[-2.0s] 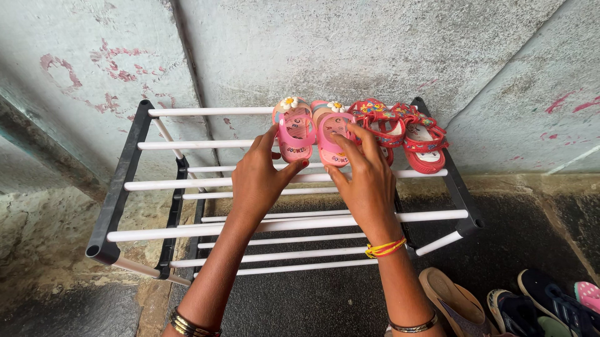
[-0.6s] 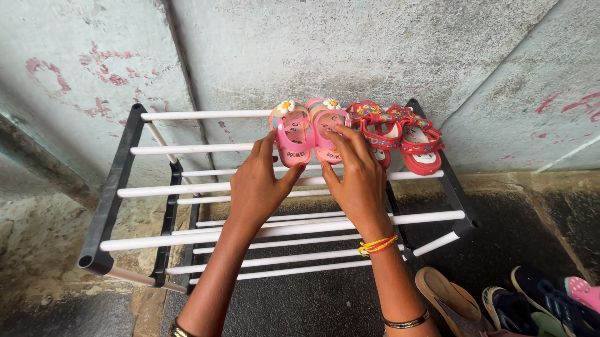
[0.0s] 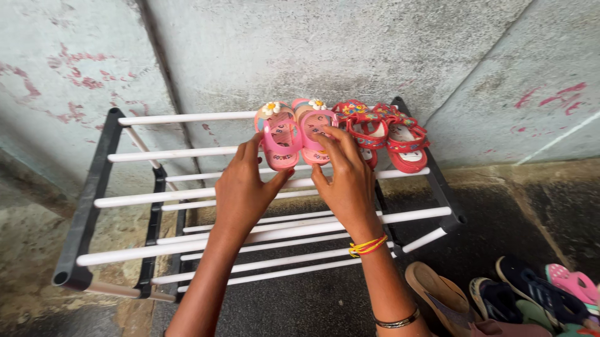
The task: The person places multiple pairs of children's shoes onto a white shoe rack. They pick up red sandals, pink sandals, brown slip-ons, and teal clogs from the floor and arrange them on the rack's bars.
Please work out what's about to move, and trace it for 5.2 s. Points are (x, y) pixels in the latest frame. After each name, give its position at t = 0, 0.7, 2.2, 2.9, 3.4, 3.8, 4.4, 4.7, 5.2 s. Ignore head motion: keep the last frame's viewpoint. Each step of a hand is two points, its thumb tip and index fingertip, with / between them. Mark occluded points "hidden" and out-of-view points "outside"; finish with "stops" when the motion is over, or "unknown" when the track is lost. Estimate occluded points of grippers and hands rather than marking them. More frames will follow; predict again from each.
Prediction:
left hand: (293, 172)/(262, 132) (293, 168)/(255, 131) (292, 168)/(257, 126) (345, 189)/(339, 155) (390, 211)/(388, 179) (434, 230)/(437, 198) (512, 291)/(515, 268) (520, 318)/(522, 301) (486, 335)/(481, 325)
right hand: (315, 166)/(318, 135) (315, 165)/(318, 135) (316, 166)/(318, 137) (348, 181)/(346, 159) (389, 204)/(391, 186) (436, 219)/(438, 204) (516, 289)/(519, 271) (519, 320)/(522, 305) outside/(481, 324)

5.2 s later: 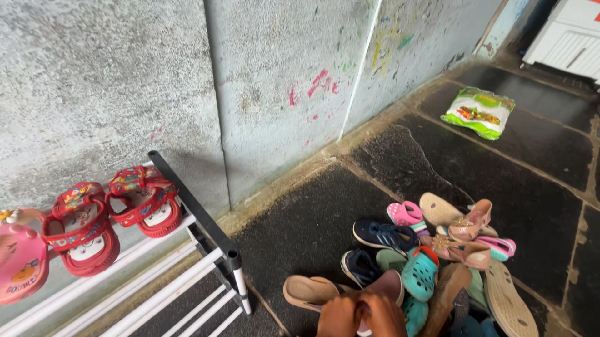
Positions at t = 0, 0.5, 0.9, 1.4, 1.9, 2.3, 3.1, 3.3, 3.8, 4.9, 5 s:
mauve knit slip-on shoe: (385, 291) (385, 290) (339, 264) (236, 228) (56, 267) outside outside outside outside outside outside
left hand: (362, 307)/(357, 298) (352, 317)/(356, 295) (335, 293)/(325, 255) (235, 283)/(203, 245) outside outside outside outside outside outside outside
right hand: (364, 313)/(358, 298) (361, 310)/(359, 304) (341, 285)/(341, 278) (242, 271)/(238, 264) (70, 325)/(52, 320) outside outside outside outside outside outside

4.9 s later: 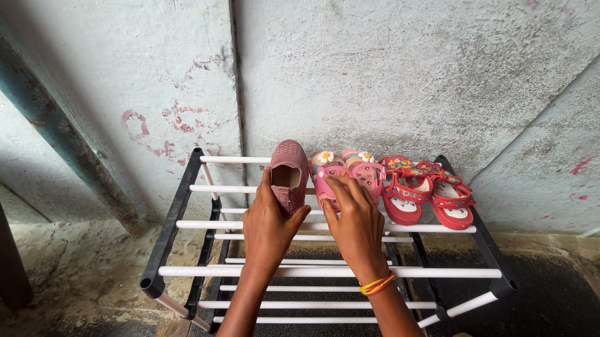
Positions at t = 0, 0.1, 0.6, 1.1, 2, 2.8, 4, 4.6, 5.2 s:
right hand: (323, 200)/(329, 178) (324, 200)/(329, 178) (327, 199)/(327, 183) (329, 198)/(329, 181) (328, 199)/(328, 181) (328, 198)/(328, 182) (311, 210)/(309, 195) (313, 211)/(308, 198) (312, 212)/(307, 201)

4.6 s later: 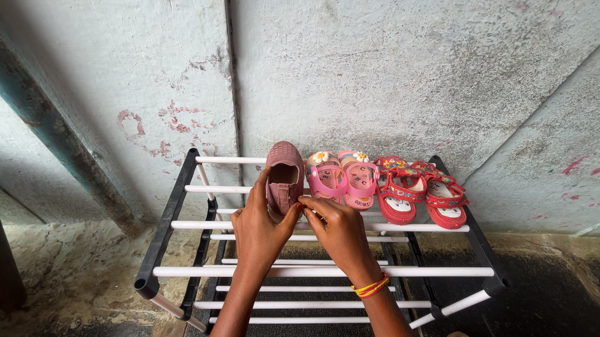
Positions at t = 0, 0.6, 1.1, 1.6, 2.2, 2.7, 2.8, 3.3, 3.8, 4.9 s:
left hand: (300, 207)/(265, 167) (300, 209)/(263, 168) (300, 209)/(260, 167) (297, 208)/(269, 166) (325, 222)/(322, 196) (390, 247)/(396, 220) (406, 249)/(412, 224) (487, 269)/(496, 246) (560, 308)/(573, 283) outside/(509, 334)
right hand: (308, 211)/(303, 198) (306, 212)/(302, 201) (306, 212)/(303, 202) (308, 215)/(303, 202) (330, 218)/(325, 203) (392, 234)/(391, 218) (407, 237)/(407, 224) (484, 260)/(483, 246) (556, 294)/(555, 285) outside

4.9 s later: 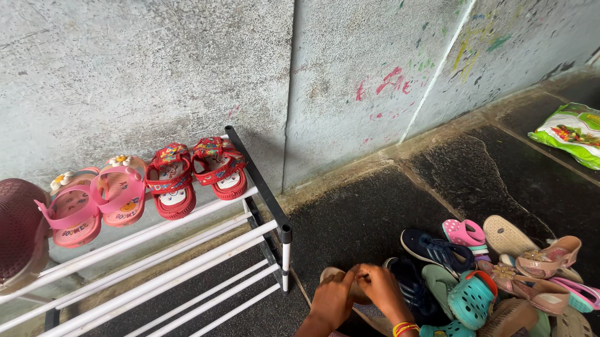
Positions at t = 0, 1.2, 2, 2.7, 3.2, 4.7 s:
mauve knit slip-on shoe: hidden (356, 303) (198, 273) outside outside outside
left hand: (350, 300)/(356, 265) (344, 305)/(349, 280) (168, 296)/(154, 272) outside outside outside
right hand: (358, 278)/(358, 271) (363, 297)/(354, 282) (209, 293)/(191, 234) outside outside outside

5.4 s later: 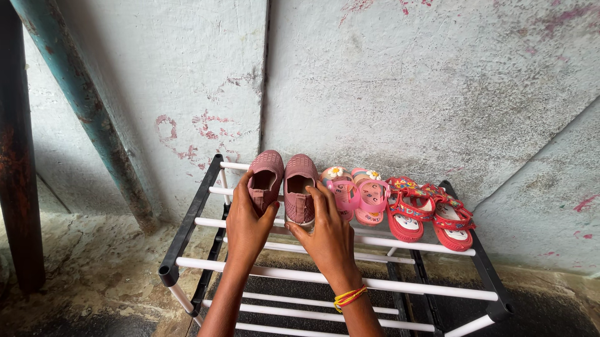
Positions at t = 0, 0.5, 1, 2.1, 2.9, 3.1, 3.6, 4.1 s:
mauve knit slip-on shoe: (300, 188) (302, 190) (301, 190) (263, 184) (258, 185) stops
mauve knit slip-on shoe: (265, 180) (267, 184) (267, 184) (229, 178) (223, 178) stops
left hand: (276, 204)/(249, 171) (276, 207)/(253, 175) (281, 203)/(252, 171) (238, 198)/(212, 165) (229, 202)/(204, 172) (226, 203)/(200, 172) (227, 201)/(202, 171) (223, 206)/(196, 171)
right hand: (290, 226)/(312, 188) (291, 224)/(313, 188) (286, 227)/(312, 181) (250, 220)/(273, 184) (240, 223)/(264, 189) (238, 223)/(261, 188) (237, 224)/(259, 188) (239, 224)/(267, 175)

